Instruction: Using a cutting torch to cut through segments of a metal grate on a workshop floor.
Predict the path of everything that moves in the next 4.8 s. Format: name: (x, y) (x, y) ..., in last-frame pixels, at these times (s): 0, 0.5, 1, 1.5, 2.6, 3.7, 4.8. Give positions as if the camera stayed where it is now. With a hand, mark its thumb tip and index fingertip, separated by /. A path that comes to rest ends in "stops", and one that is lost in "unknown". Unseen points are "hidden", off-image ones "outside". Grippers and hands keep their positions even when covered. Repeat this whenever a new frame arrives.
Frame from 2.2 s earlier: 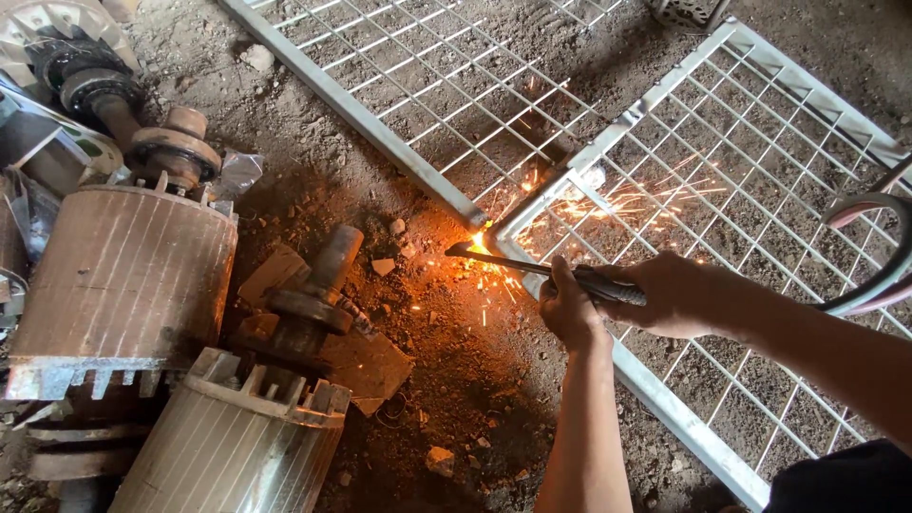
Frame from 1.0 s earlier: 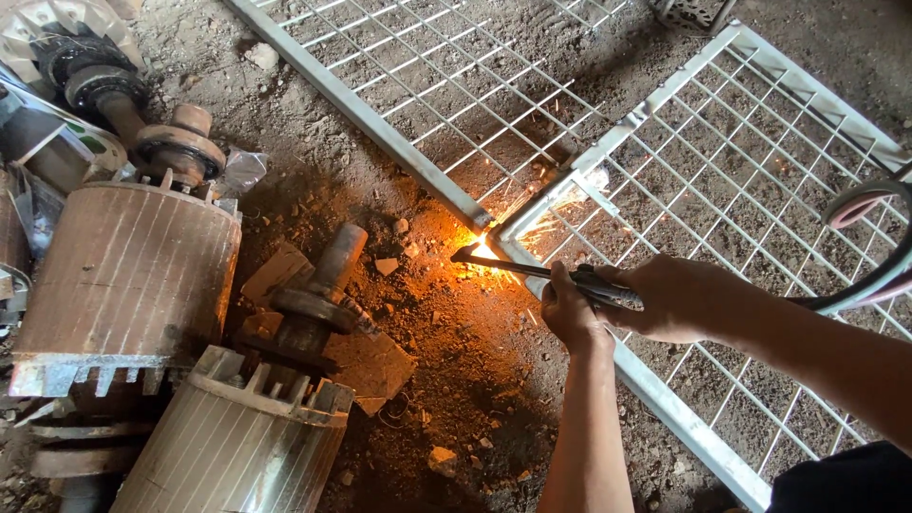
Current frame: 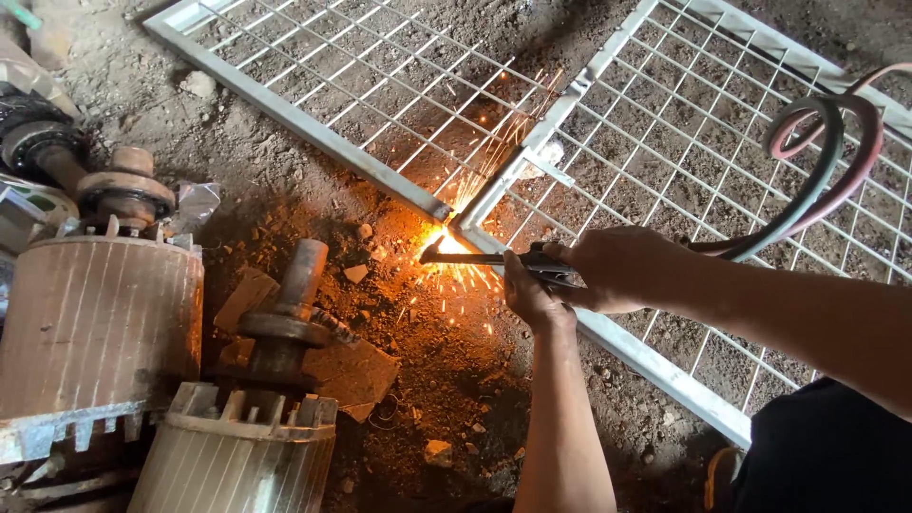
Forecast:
cutting torch with hoses: (510, 261) (512, 266) (521, 262) (522, 272) (475, 241) (486, 255) (494, 254)
left hand: (505, 256)/(525, 251) (508, 260)/(531, 256) (508, 260)/(529, 252) (486, 267)/(501, 260) (471, 240)/(491, 241) (491, 255)/(512, 258) (503, 253)/(524, 261)
right hand: (561, 295)/(558, 263) (568, 305)/(560, 271) (577, 296)/(584, 285) (582, 297)/(594, 278) (513, 268)/(534, 264) (499, 290)/(525, 265) (508, 296)/(527, 264)

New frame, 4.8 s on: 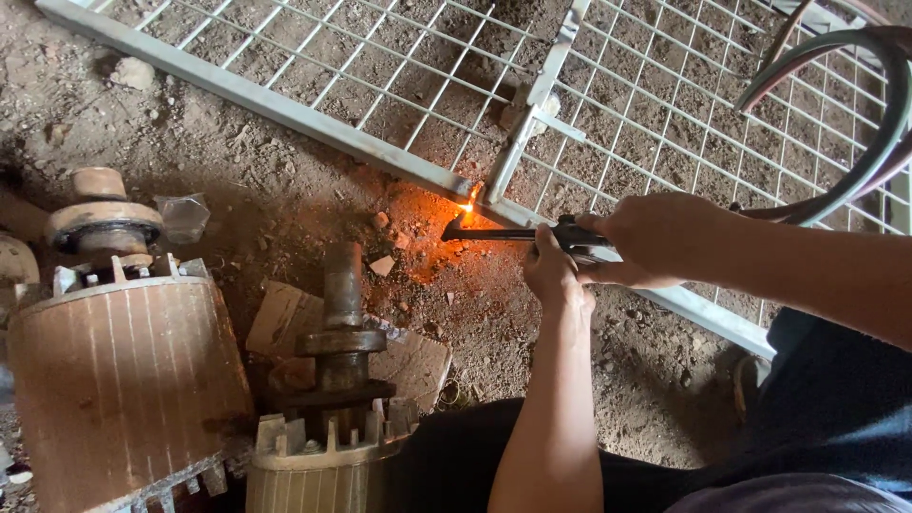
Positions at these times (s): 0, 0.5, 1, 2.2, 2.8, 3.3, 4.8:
cutting torch with hoses: (539, 235) (541, 234) (549, 231) (560, 226) stops
left hand: (539, 230)/(560, 232) (544, 230)/(563, 230) (552, 225)/(568, 225) (596, 221)/(595, 242) (577, 222)/(565, 235) (592, 210)/(582, 236) (597, 216)/(596, 233)
right hand: (586, 282)/(584, 242) (592, 286)/(581, 228) (603, 277)/(591, 224) (627, 280)/(606, 233) (614, 272)/(590, 235) (629, 247)/(594, 226) (613, 245)/(585, 233)

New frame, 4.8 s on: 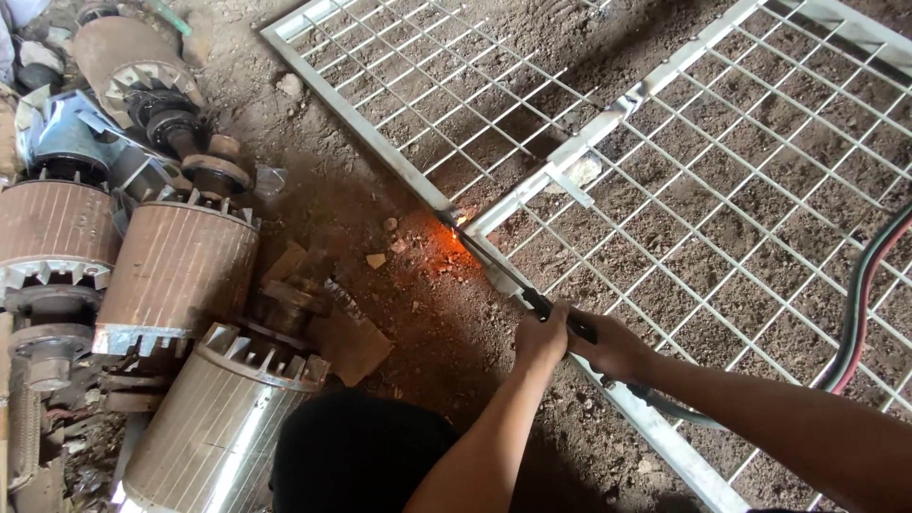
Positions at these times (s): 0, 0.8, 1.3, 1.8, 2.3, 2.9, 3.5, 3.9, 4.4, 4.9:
cutting torch with hoses: (530, 296) (530, 297) (529, 294) (523, 241) (545, 184) (542, 138) (512, 84) (488, 97) (495, 108) (505, 53)
white metal grate section with L-shaped frame: (435, 88) (435, 88) (435, 88) (435, 88) (435, 88) (435, 88) (435, 88) (392, 79) (393, 76) (380, 61)
left hand: (560, 304)/(565, 322) (566, 311)/(567, 323) (565, 313)/(564, 315) (562, 271)/(565, 264) (571, 216)/(562, 226) (439, 156)/(433, 152) (368, 167)/(366, 169) (408, 159)/(402, 162) (412, 166)/(414, 167) (398, 134)/(395, 138)
right hand: (563, 338)/(559, 318) (565, 344)/(562, 326) (566, 345)/(561, 313) (563, 313)/(560, 249) (577, 263)/(578, 197) (575, 198)/(571, 156) (544, 143)/(546, 102) (516, 138)/(513, 100) (523, 149)/(520, 115) (539, 103)/(531, 60)

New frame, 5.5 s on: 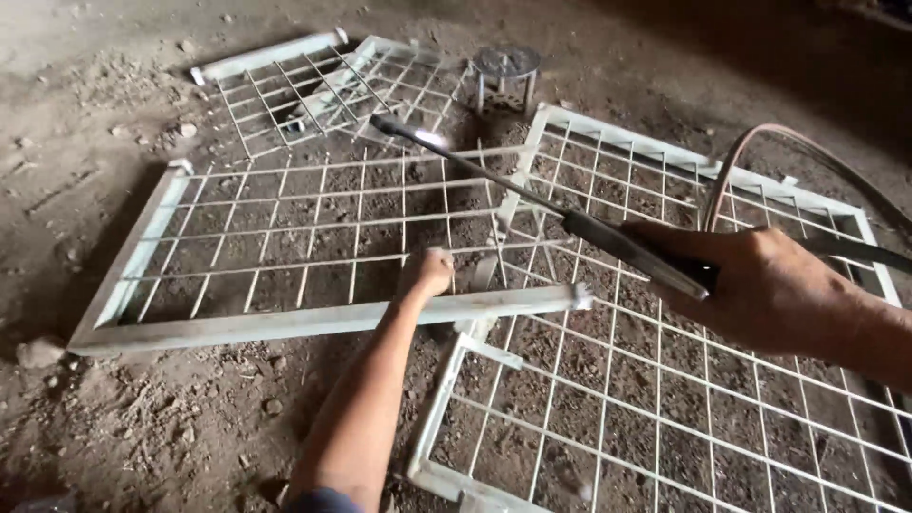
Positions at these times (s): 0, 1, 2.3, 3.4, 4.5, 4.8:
cutting torch with hoses: (567, 218) (554, 277) (423, 344) (401, 370) stops
white metal grate section with L-shaped frame: (321, 242) (381, 236) stops
left hand: (453, 268)/(451, 274) (650, 462)/(630, 428) (457, 402)/(452, 408) (424, 371)/(412, 390) (429, 377)/(420, 388) (430, 381)/(422, 391)
right hand: (657, 297)/(627, 235) (603, 345)/(579, 293) (469, 402)/(451, 352) (463, 427)/(443, 380) (453, 438)/(440, 393) (453, 434)/(438, 392)

